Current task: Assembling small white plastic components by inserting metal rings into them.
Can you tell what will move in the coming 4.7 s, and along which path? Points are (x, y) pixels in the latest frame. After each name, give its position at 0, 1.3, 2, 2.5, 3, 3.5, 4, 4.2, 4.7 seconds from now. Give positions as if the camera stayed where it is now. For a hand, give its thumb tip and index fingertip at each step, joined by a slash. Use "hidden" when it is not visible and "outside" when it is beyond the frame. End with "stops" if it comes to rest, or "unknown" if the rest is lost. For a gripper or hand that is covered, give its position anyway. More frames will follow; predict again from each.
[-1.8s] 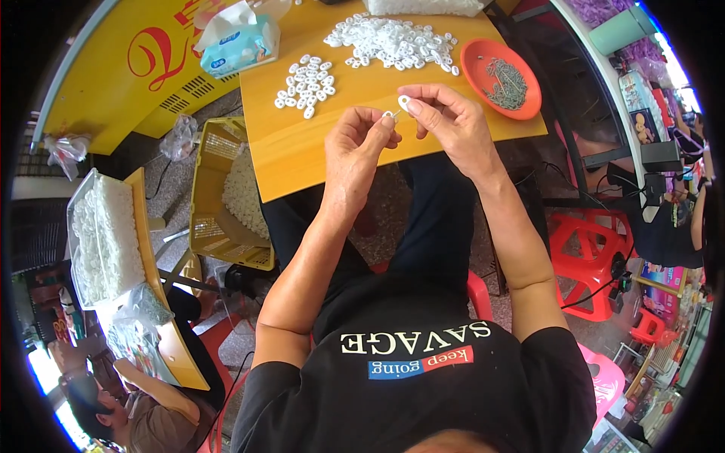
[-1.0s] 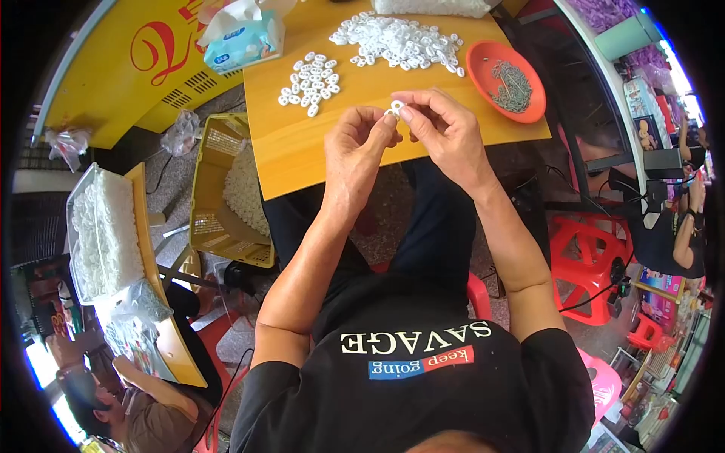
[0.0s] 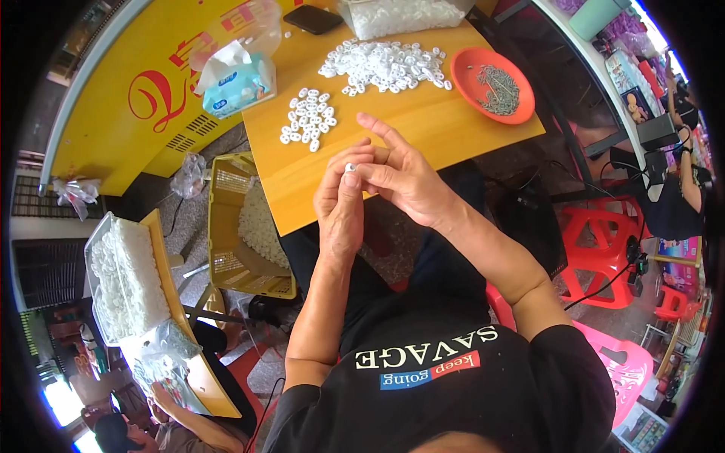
white oval plastic piece: hidden (378, 121) (378, 125) (387, 130) (396, 128) (397, 141) (403, 142) stops
left hand: (352, 171)/(369, 159) (326, 168)/(322, 154) (366, 150)/(369, 143) (384, 136)/(381, 125) (397, 135)/(398, 131) (394, 143)/(396, 142) unknown
right hand: (367, 166)/(362, 122) (385, 124)/(389, 119) (384, 125)/(386, 117) (391, 128)/(386, 123) (406, 127)/(406, 120) (456, 92)/(459, 90) (477, 76)/(480, 76) (473, 77)/(475, 76) (481, 70)/(472, 62)

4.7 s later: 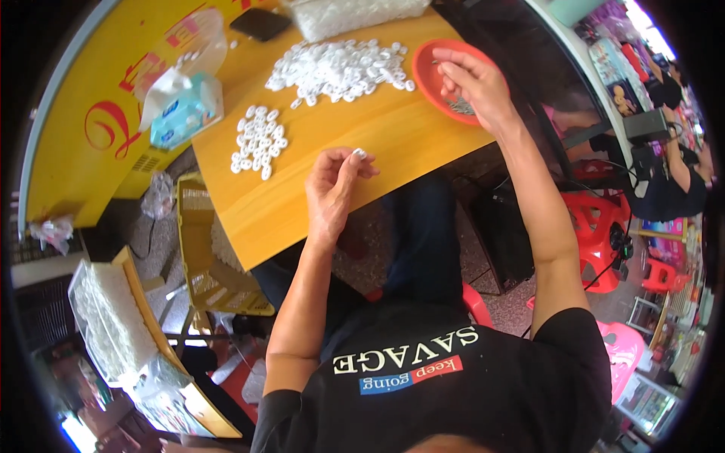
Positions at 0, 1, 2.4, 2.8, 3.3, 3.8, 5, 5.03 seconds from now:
white oval plastic piece: (359, 154) (355, 149) (352, 148) (353, 149) (351, 151) (339, 146) (345, 149) (345, 148)
small metal ring: (436, 62) (359, 149) (355, 148) (358, 148) (353, 149) (344, 142) (351, 145) (350, 145)
left hand: (356, 155)/(358, 154) (350, 152)/(351, 150) (352, 151)/(356, 153) (350, 151)/(353, 151) (352, 154)/(352, 156) (338, 150)/(340, 150) stops
right hand: (446, 67)/(435, 58) (361, 141)/(360, 143) (359, 140)/(366, 146) (362, 142)/(367, 145) (358, 145)/(363, 146) (347, 125)/(344, 130) (346, 113)/(344, 109) (347, 115)/(345, 111)

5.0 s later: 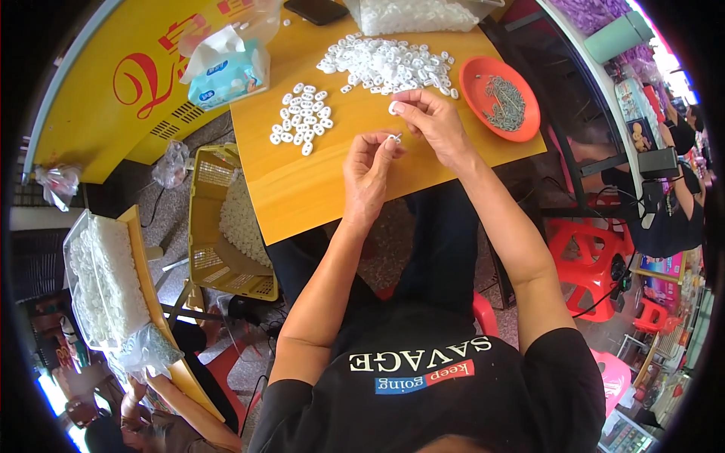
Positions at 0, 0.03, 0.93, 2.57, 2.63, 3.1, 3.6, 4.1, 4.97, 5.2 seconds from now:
white oval plastic piece: (393, 138) (393, 138) (391, 137) (389, 136) (389, 136) (395, 133) (390, 153) (366, 161) hidden hidden
white oval plastic piece: (394, 108) (394, 109) (400, 126) (393, 132) (392, 132) (398, 129) (391, 151) (367, 160) hidden hidden
left hand: (392, 140)/(392, 138) (392, 139)/(392, 137) (390, 139)/(389, 140) (389, 138)/(388, 139) (389, 139)/(387, 140) (393, 137)/(393, 136) (388, 156)/(403, 140) (368, 165)/(383, 156) (246, 198)/(235, 181) (339, 158)/(338, 141)
right hand: (398, 106)/(394, 102) (398, 107)/(395, 104) (407, 128)/(410, 126) (403, 136)/(400, 127) (401, 136)/(399, 128) (405, 133)/(403, 125) (409, 155)/(403, 124) (384, 166)/(378, 130) (356, 101)/(360, 98) (373, 123)/(368, 130)

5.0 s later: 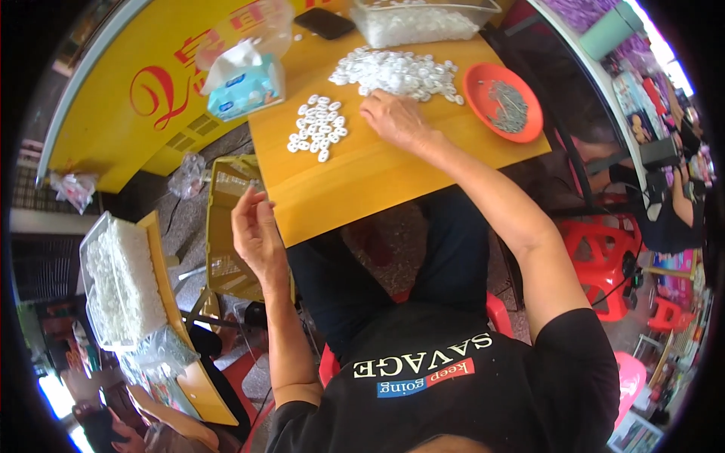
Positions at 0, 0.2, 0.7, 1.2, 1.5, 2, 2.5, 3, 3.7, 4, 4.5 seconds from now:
white oval plastic piece: hidden (376, 136) (417, 156) (400, 150) (402, 152) (395, 149) (384, 136) stops
small metal ring: hidden hidden hidden hidden hidden (478, 83) (401, 127) (392, 138) (388, 137) (389, 139) hidden
left hand: (263, 205)/(253, 190) (350, 166)/(349, 150) (414, 161)/(414, 154) (400, 151)/(398, 155) (401, 154)/(398, 159) (393, 150)/(394, 155) (381, 139)/(383, 139) stops
right hand: (363, 112)/(367, 109) (380, 132)/(376, 139) (431, 149)/(428, 164) (491, 100)/(492, 99) (486, 96)/(489, 97) (482, 90)/(483, 89) (407, 133)/(401, 129) (398, 127)/(392, 126) (392, 130)/(392, 133) (392, 134)/(394, 139) (391, 135)/(395, 139)

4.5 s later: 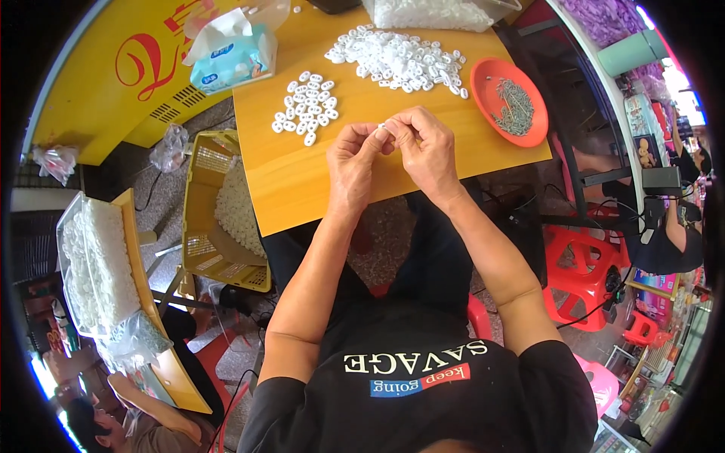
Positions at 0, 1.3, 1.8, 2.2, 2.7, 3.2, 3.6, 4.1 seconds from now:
white oval plastic piece: (382, 126) (384, 125) (383, 124) (383, 124) (380, 123) (379, 124) (382, 131) (316, 165)
white oval plastic piece: hidden (406, 97) (402, 111) (396, 115) (388, 117) (382, 120) (384, 128) (316, 164)
left hand: (383, 129)/(384, 130) (382, 128)/(382, 127) (382, 128)/(380, 128) (383, 129)/(381, 128) (379, 126)/(381, 128) (379, 127)/(382, 130) (382, 136)/(389, 126) (318, 166)/(333, 151)
right hand: (392, 122)/(396, 127) (409, 100)/(412, 93) (411, 109)/(405, 109) (404, 117)/(398, 111) (395, 119)/(391, 108) (391, 125)/(386, 116) (397, 131)/(390, 106) (341, 167)/(329, 118)

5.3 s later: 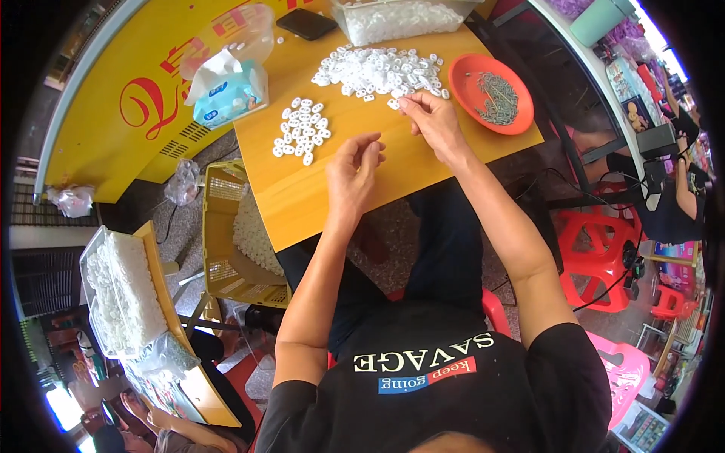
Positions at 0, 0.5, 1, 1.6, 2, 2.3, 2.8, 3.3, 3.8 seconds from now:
white oval plastic piece: (394, 104) (398, 109) (364, 107) stops
white oval plastic piece: hidden hidden (409, 107) (391, 123) (384, 130) (390, 130) (390, 133) (390, 135) (385, 128)
left hand: (375, 145)/(375, 135) (384, 119)/(382, 118) (377, 117)/(373, 116) (391, 131)/(391, 127) (382, 131)/(385, 131) (388, 134)/(388, 132) (389, 137)/(390, 134) (389, 138)/(389, 135) (384, 132)/(385, 130)
right hand: (401, 103)/(401, 105) (403, 111)/(402, 111) (413, 106)/(408, 107) (400, 123)/(397, 120) (415, 123)/(417, 120) (490, 86)/(489, 85) (472, 86)/(469, 82) (465, 79)/(473, 79) (411, 117)/(405, 113)

